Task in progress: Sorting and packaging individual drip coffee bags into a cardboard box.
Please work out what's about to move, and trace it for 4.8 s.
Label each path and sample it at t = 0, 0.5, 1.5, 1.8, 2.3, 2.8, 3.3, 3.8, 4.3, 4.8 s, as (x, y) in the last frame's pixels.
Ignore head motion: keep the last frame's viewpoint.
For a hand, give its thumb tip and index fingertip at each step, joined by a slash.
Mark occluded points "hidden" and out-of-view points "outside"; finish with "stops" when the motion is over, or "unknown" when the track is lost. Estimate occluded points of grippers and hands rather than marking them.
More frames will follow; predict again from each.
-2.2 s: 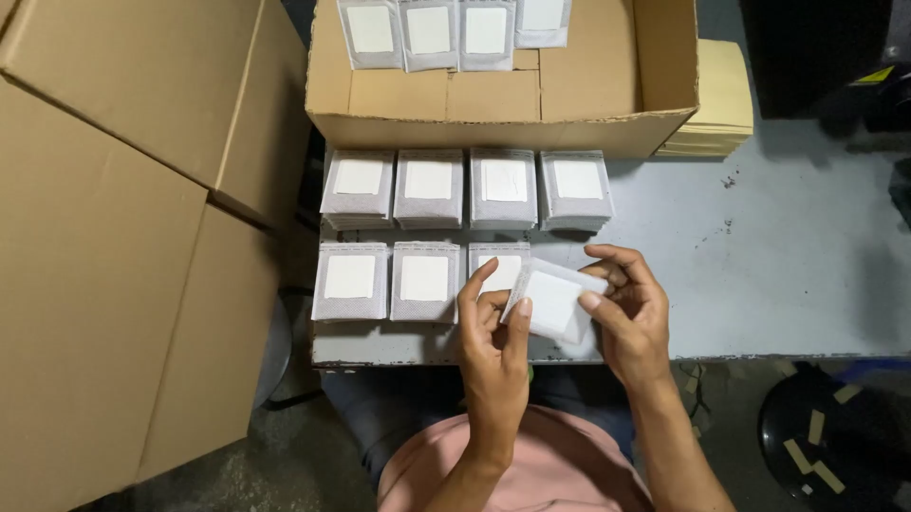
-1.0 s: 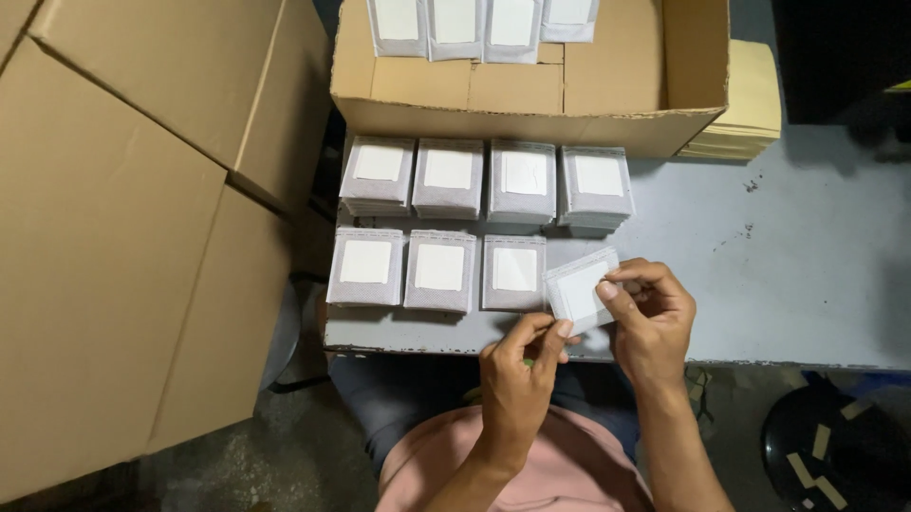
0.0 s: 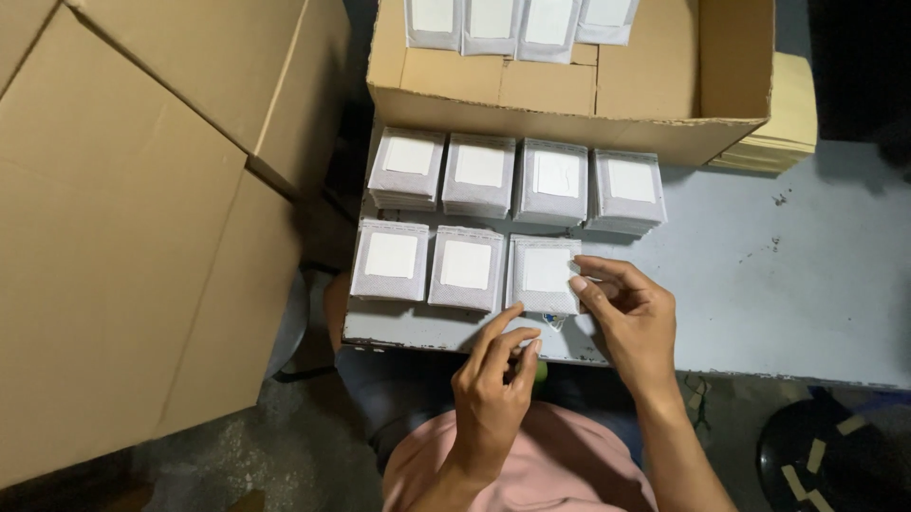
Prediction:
left hand: (534, 343)/(536, 337) (540, 336)/(536, 327) (542, 336)/(538, 327) (543, 339)/(542, 327) (487, 325)/(482, 310) (489, 313)/(480, 292) (482, 313)/(475, 294) (453, 252)/(453, 227) (475, 54)/(481, 32) (524, 32)/outside
right hand: (575, 282)/(575, 261) (574, 278)/(581, 262) (585, 274)/(591, 264) (581, 276)/(584, 264) (536, 323)/(553, 267) (537, 314)/(543, 264) (550, 310)/(562, 267) (601, 280)/(602, 266) (656, 61)/(664, 26) (637, 4)/outside

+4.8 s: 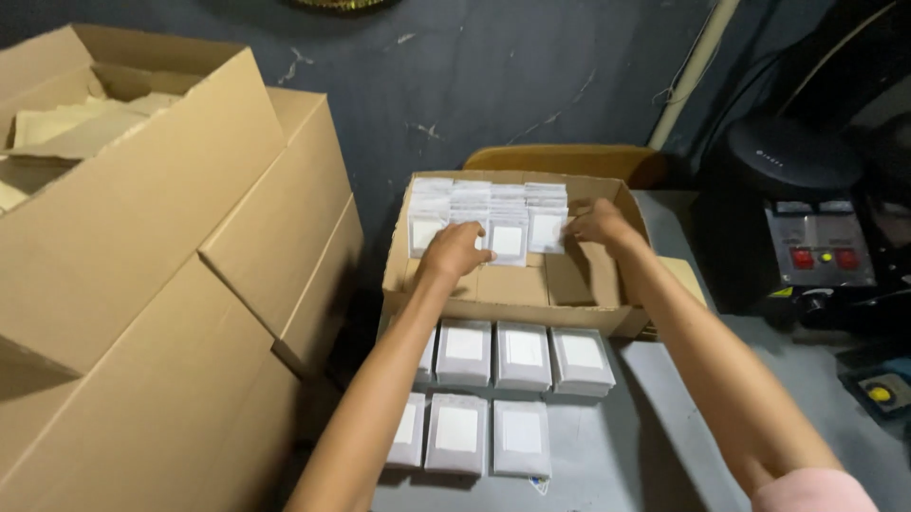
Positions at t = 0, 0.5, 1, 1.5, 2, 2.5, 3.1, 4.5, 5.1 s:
white drip coffee bag: (547, 230) (549, 231) (557, 279) (573, 412) (591, 437) (585, 430) (572, 422) (585, 462) (572, 453)
left hand: (489, 258)/(483, 238) (509, 263)/(505, 243) (547, 258)/(535, 253) (550, 383)/(563, 396) (557, 425)/(565, 408) (590, 464)/(567, 439) (558, 444)/(543, 421) (576, 457)/(558, 426) (567, 464)/(543, 420)
right hand: (564, 234)/(573, 209) (562, 236)/(568, 227) (582, 280)/(581, 268) (593, 373)/(573, 383) (605, 405)/(595, 422) (596, 437)/(591, 435) (587, 456)/(586, 430) (595, 458)/(600, 467) (597, 438)/(601, 418)

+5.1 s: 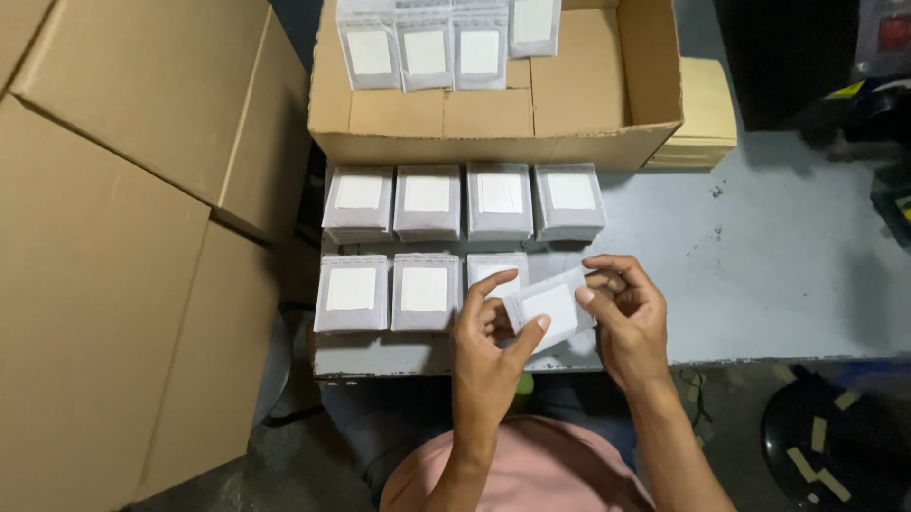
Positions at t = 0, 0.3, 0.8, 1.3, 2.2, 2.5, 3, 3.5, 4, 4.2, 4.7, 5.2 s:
white drip coffee bag: (551, 309) (556, 322) (546, 310) (548, 293) (531, 280) (536, 287) (559, 280) (518, 281) (499, 285) stops
left hand: (544, 321)/(518, 275) (542, 321)/(516, 278) (524, 297)/(498, 263) (540, 312)/(491, 266) (534, 316)/(485, 267) (524, 314)/(485, 269) (521, 323)/(480, 278) (429, 317)/(416, 293) (425, 316)/(412, 293) (461, 326)/(444, 299) (501, 334)/(487, 303) (501, 335)/(487, 304)
right hand: (581, 289)/(588, 266) (583, 288)/(594, 259) (577, 294)/(582, 268) (581, 287)/(588, 259) (556, 314)/(567, 261) (566, 302)/(571, 259) (581, 291)/(600, 267) (540, 297)/(543, 280) (519, 293)/(524, 272) (516, 298)/(524, 278) (514, 304)/(517, 280) (522, 294)/(527, 284)

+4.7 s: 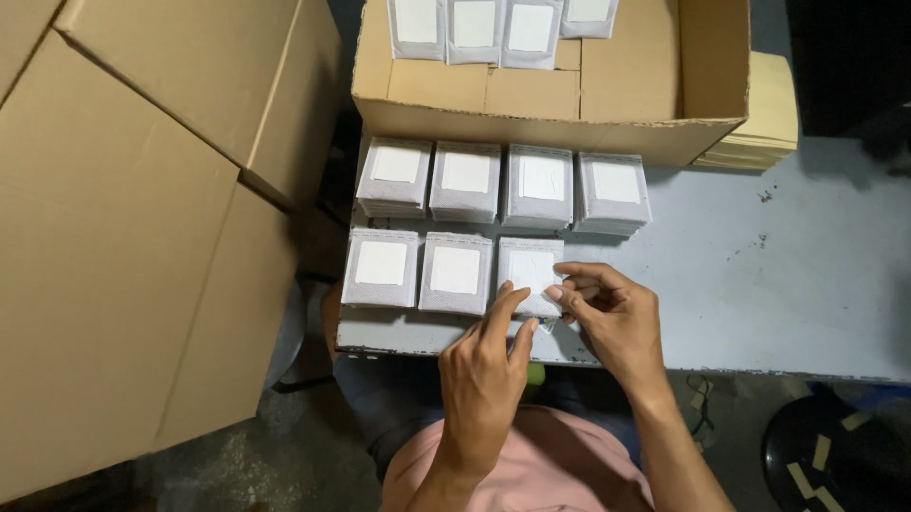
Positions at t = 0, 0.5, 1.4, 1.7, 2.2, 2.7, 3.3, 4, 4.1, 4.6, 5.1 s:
left hand: (535, 323)/(525, 291) (535, 324)/(525, 291) (507, 311)/(499, 284) (465, 297)/(452, 264) (469, 301)/(453, 267) (469, 300)/(456, 269) (432, 283)/(422, 261) (466, 96)/(469, 68) (479, 73)/(481, 50) (537, 38)/(535, 7) (550, 44)/(547, 11)
right hand: (551, 294)/(554, 270) (559, 284)/(565, 275) (555, 297)/(559, 269) (531, 310)/(537, 265) (529, 307)/(535, 266) (530, 307)/(537, 270) (585, 288)/(589, 271) (645, 66)/(649, 36) (640, 30)/(639, 4) (606, 11)/outside (605, 6)/outside

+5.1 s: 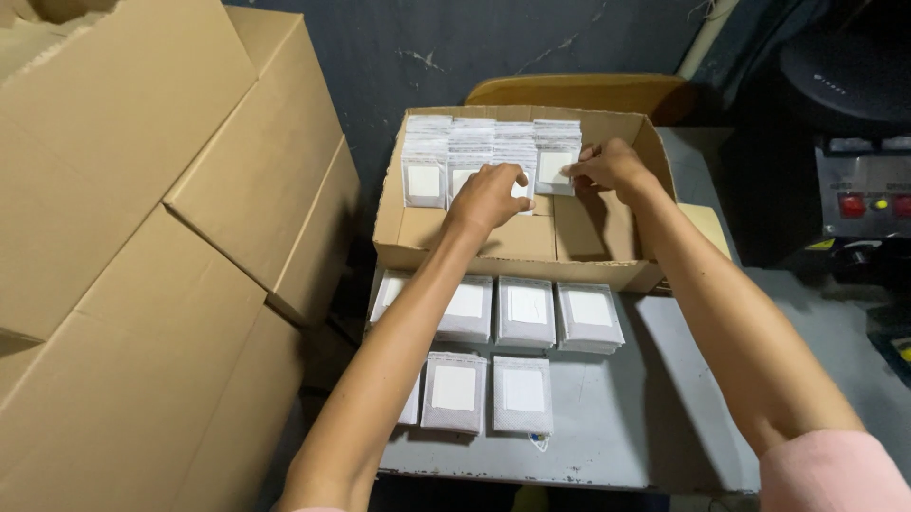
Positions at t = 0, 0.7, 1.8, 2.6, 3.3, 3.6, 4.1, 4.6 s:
white drip coffee bag: (555, 169) (562, 157) (599, 423) (567, 399) (555, 396) (554, 393) (565, 421) (575, 427)
left hand: (526, 207)/(523, 185) (528, 190)/(513, 167) (590, 443)/(568, 413) (545, 426)/(541, 425) (549, 428)/(540, 438) (541, 429)/(541, 439) (535, 437)/(545, 453) (561, 476)/(534, 431)
right hand: (567, 175)/(578, 167) (578, 162)/(584, 138) (606, 387)/(613, 403) (566, 421)/(575, 404) (576, 414)/(574, 384) (577, 416)/(583, 385) (571, 426)/(572, 414) (580, 435)/(584, 428)

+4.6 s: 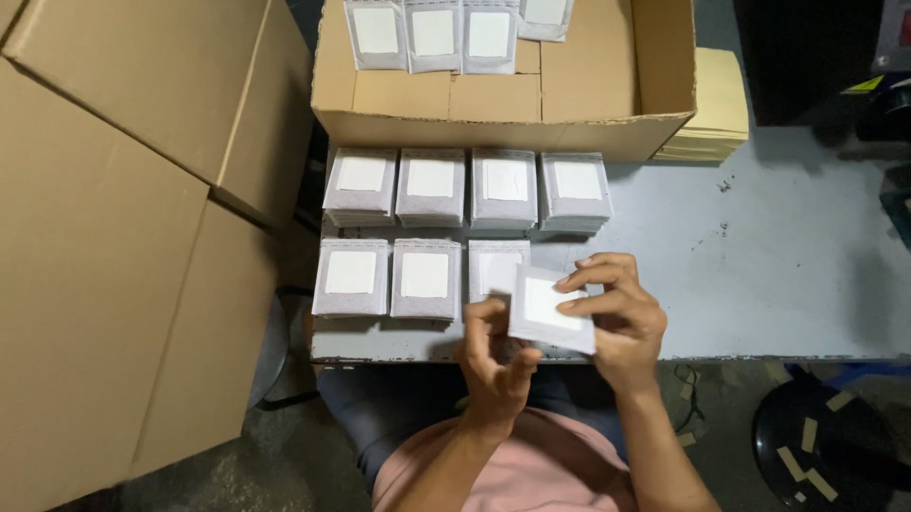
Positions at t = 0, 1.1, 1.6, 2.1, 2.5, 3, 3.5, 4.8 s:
white drip coffee bag: (554, 307) (550, 302) (542, 298) (544, 302) (530, 299) (562, 289) (550, 291) (580, 264)
left hand: (535, 358)/(510, 314) (521, 315)/(523, 339) (539, 313)/(527, 311) (536, 315)/(525, 324) (513, 309)/(512, 310) (556, 327)/(532, 305) (530, 317)/(528, 307) (521, 341)/(513, 333)
right hand: (559, 315)/(565, 308) (577, 286)/(577, 239) (578, 286)/(595, 237) (583, 283)/(607, 230) (580, 293)/(588, 243) (577, 292)/(601, 252) (565, 301)/(595, 275) (591, 271)/(611, 265)

